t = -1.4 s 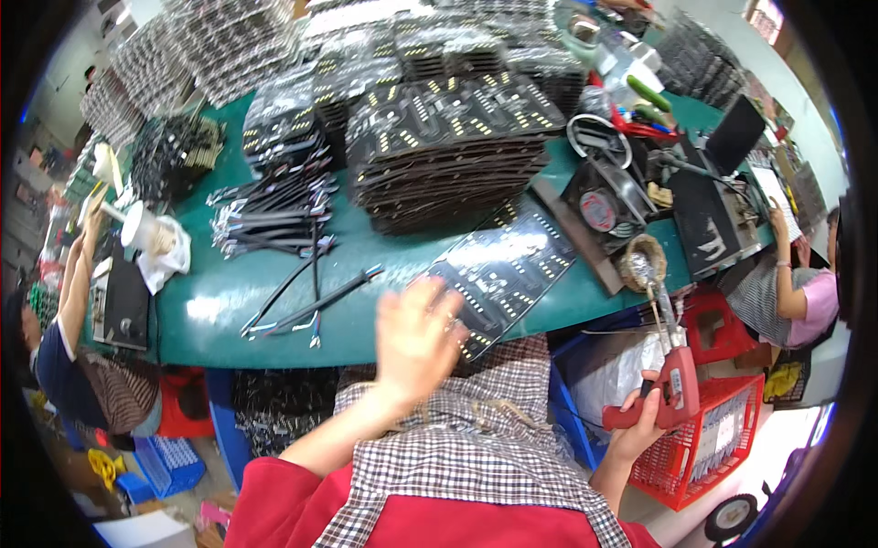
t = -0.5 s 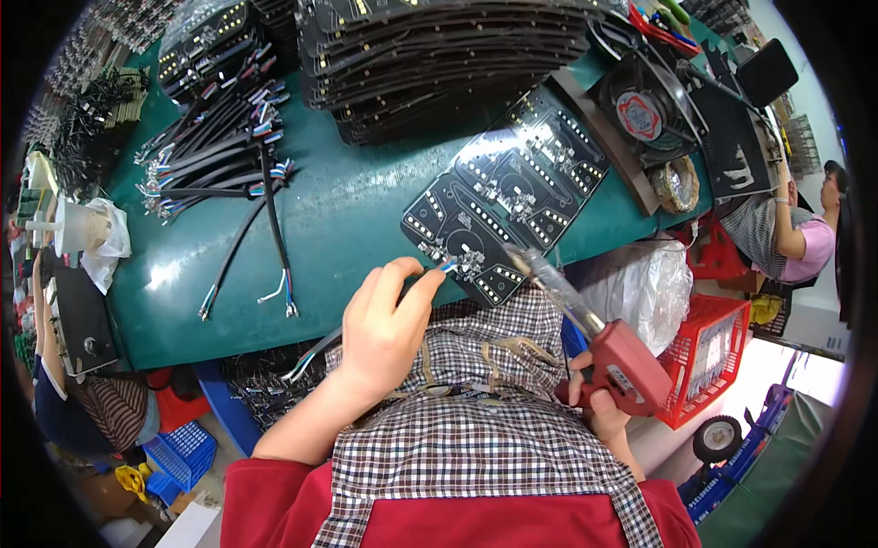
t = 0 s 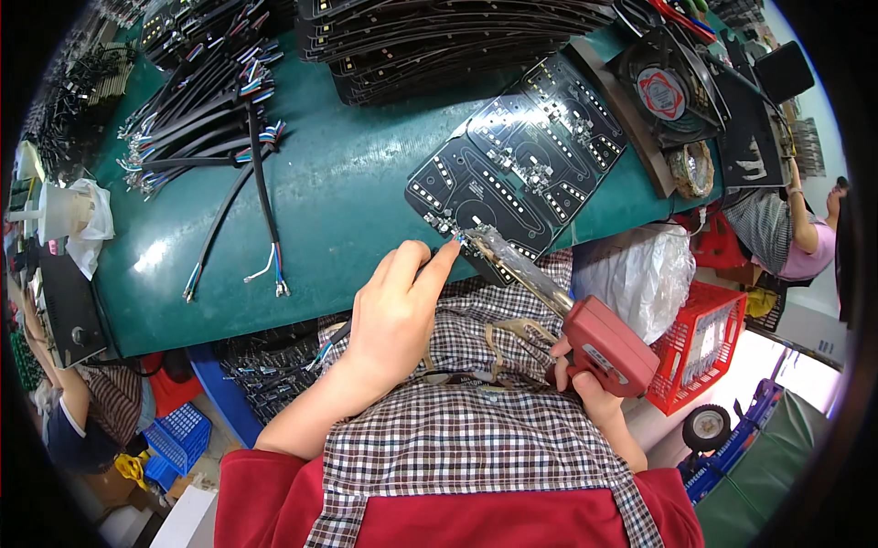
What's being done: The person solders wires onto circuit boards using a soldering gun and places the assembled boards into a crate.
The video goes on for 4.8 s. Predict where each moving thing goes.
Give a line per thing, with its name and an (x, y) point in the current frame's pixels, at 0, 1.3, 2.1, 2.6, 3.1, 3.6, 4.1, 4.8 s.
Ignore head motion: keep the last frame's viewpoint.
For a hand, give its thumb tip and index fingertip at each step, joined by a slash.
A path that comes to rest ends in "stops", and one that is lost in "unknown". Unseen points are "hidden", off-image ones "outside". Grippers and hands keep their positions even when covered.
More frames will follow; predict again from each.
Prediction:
red soldering gun: (606, 344) (591, 358) (583, 364) (587, 365) (614, 355) (632, 319) (598, 309) (626, 308)
short black cable with colored wire ends: (343, 332) (345, 336) (346, 338) (349, 339) (363, 312) (377, 286) stops
short black cable with colored wire ends: (263, 196) (263, 196) (263, 196) (263, 196) (263, 196) (268, 233) (227, 206) (224, 214)
left hand: (424, 278)/(448, 245) (417, 288)/(451, 246) (432, 285)/(452, 243) (438, 286)/(455, 244) (437, 292)/(454, 242) (269, 187)/(260, 146) (221, 149)/(203, 94) (244, 143)/(262, 109)
right hand: (569, 383)/(579, 306) (530, 383)/(566, 324) (526, 388)/(559, 332) (535, 391)/(562, 331) (574, 383)/(583, 321) (601, 349)/(599, 301) (561, 336)/(592, 273) (593, 330)/(615, 270)

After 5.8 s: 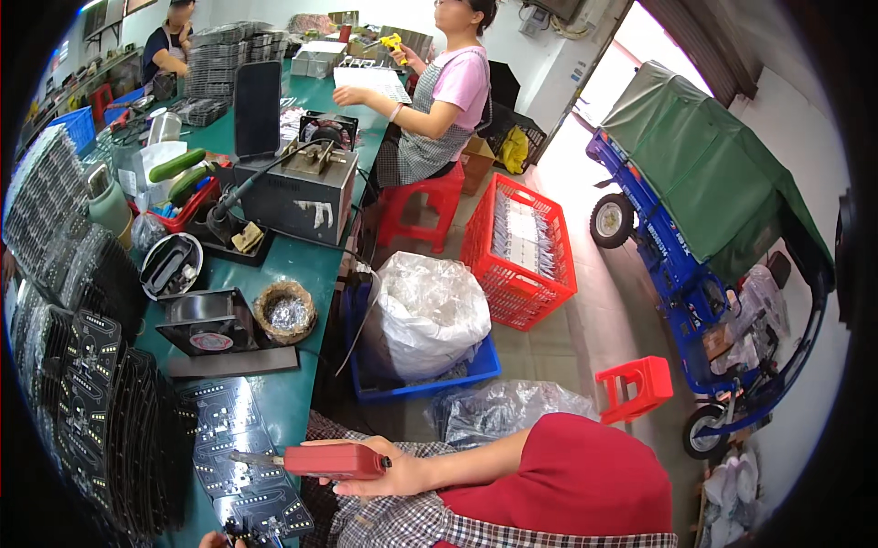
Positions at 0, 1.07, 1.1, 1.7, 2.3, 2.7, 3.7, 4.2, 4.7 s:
red soldering gun: (333, 462) (362, 435) (361, 435) (380, 431) (386, 431) (385, 430) (385, 447) (390, 445) (396, 442)
left hand: (233, 539)/(224, 537) (281, 516)/(252, 489) (282, 516)/(253, 489) (284, 517)/(254, 488) (281, 518)/(253, 489) (281, 517)/(253, 489) (273, 508)/(256, 489) (280, 511)/(256, 489) (281, 508)/(257, 487)
right hand: (340, 492)/(310, 453) (371, 472)/(345, 440) (371, 473)/(345, 440) (389, 478)/(353, 433) (395, 478)/(358, 437) (391, 479)/(357, 435) (393, 490)/(351, 450) (392, 488)/(360, 444) (396, 484)/(377, 463)

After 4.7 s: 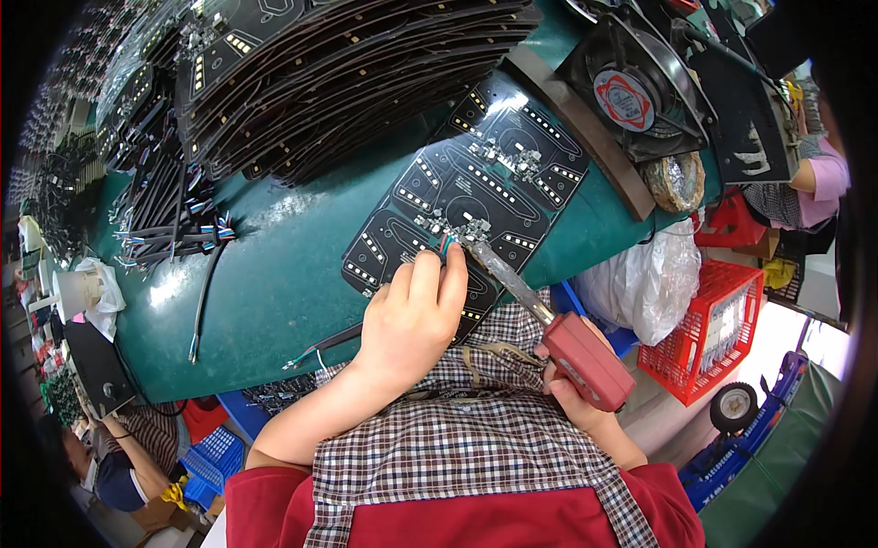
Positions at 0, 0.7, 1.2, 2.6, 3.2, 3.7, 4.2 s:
red soldering gun: (587, 360) (635, 339) (637, 329) (636, 284) (646, 284) (627, 300) (634, 296)
short black cable with colored wire ends: (443, 258) (369, 289) stops
short black cable with colored wire ends: (206, 282) (206, 282) (272, 249) (476, 185) stops
left hand: (438, 285)/(451, 245) (373, 264)/(361, 233) (282, 259)/(277, 239) (471, 219)/(491, 177) (476, 208)/(491, 180) (474, 215)/(491, 184) (472, 224)/(491, 175)
right hand: (537, 382)/(547, 346) (604, 368)/(602, 321) (608, 356)/(604, 308) (598, 323)/(605, 254) (606, 325)/(608, 256) (583, 332)/(615, 251) (584, 334)/(600, 270)

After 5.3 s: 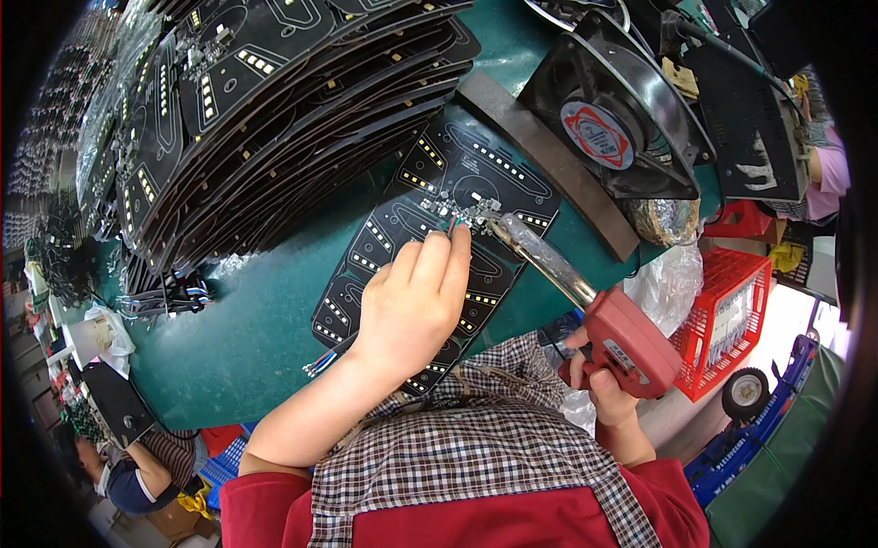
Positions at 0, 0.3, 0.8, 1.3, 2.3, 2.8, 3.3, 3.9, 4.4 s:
red soldering gun: (630, 340) (618, 346) (613, 353) (599, 354) (667, 371) (667, 352) (680, 381) (657, 351) (668, 357)
black LED circuit board: (438, 252) (438, 252) (438, 252) (438, 252) (371, 385) (312, 424) hidden hidden hidden
black LED circuit board: hidden hidden hidden hidden (199, 80) (199, 80) (199, 80) (204, 93) (411, 275)
short black cable with colored wire ends: (346, 344) (346, 344) hidden hidden (278, 411) hidden hidden hidden hidden
short black cable with colored wire ends: (451, 234) (455, 236) (457, 237) (457, 234) (371, 385) hidden hidden hidden hidden
left hand: (447, 270)/(455, 227) (450, 272)/(461, 228) (451, 270)/(458, 233) (455, 268)/(462, 233) (368, 418)/(380, 391) (312, 455)/(310, 440) (302, 449)/(299, 435) (154, 275)/(130, 227) (394, 343)/(388, 311)
right hand: (586, 380)/(605, 295) (569, 379)/(586, 305) (561, 381)/(588, 311) (544, 372)/(561, 328) (637, 378)/(651, 344) (630, 356)/(652, 311) (652, 381)/(674, 357) (621, 355)/(649, 330) (639, 359)/(655, 333)

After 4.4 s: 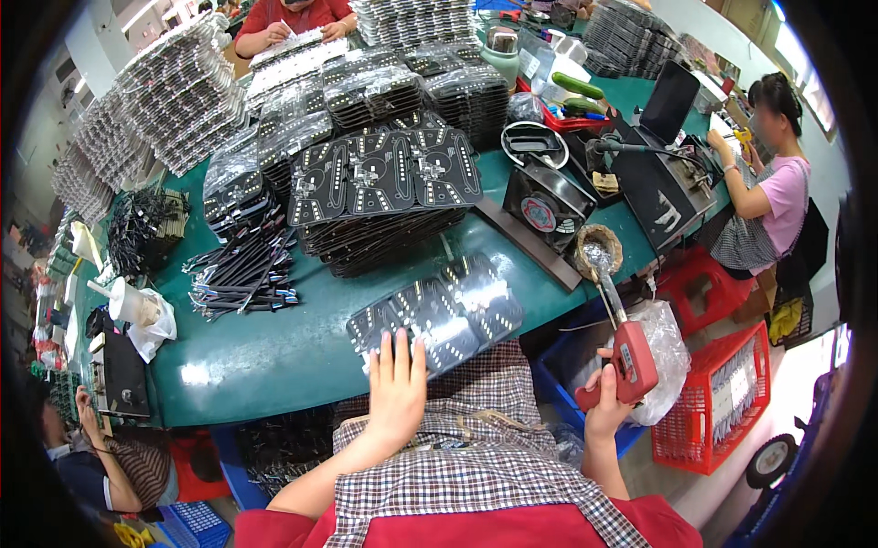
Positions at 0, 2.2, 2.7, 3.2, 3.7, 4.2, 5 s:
red soldering gun: (632, 360) hidden hidden (534, 405) (517, 390) (524, 398) (525, 405)
black LED circuit board: (436, 321) (447, 300) stops
short black cable with colored wire ends: hidden (322, 382) (322, 397) (334, 406) (332, 405) (334, 409) (332, 401)
left hand: (416, 376)/(418, 344) (386, 357)/(389, 345) (383, 371)/(387, 356) (389, 373)/(395, 352) stops

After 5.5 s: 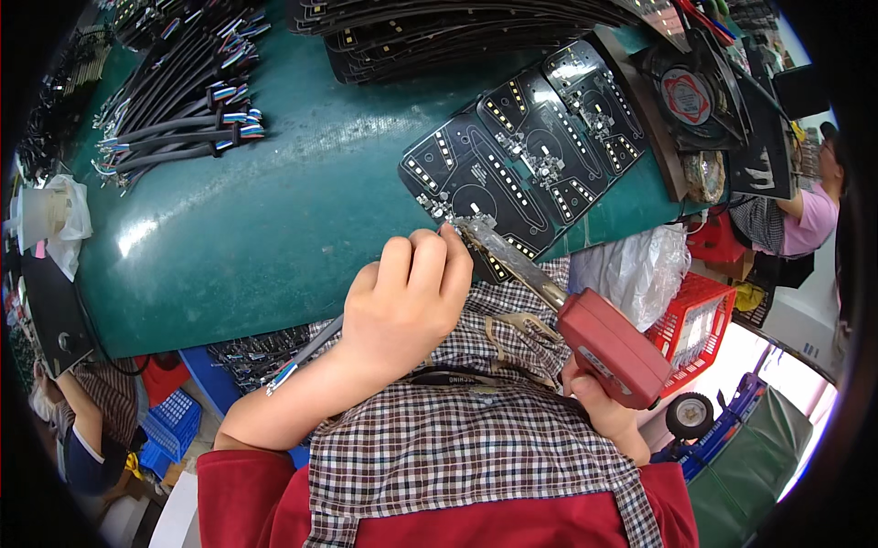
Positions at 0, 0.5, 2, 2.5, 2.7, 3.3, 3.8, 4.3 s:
red soldering gun: (612, 347) (611, 348) (586, 371) (586, 372) (585, 371) (616, 369) (627, 348) (637, 335)
short black cable with colored wire ends: (335, 326) (331, 326) (453, 276) (456, 276) (460, 281) (439, 302) (421, 320) (421, 320)
short black cable with colored wire ends: hidden hidden hidden hidden (173, 164) (173, 164) (223, 132) (469, 212)
left hand: (432, 256)/(441, 236) (423, 272)/(442, 229) (440, 292)/(460, 251) (439, 296)/(468, 253) (446, 290)/(466, 257) (434, 288)/(456, 242) (234, 130)/(235, 109) (479, 201)/(476, 174)
right hand: (554, 385)/(580, 317) (556, 394)/(577, 312) (543, 396)/(556, 346) (536, 402)/(564, 330) (523, 394)/(557, 339) (576, 396)/(583, 338) (590, 374)/(584, 323) (605, 366)/(593, 310)

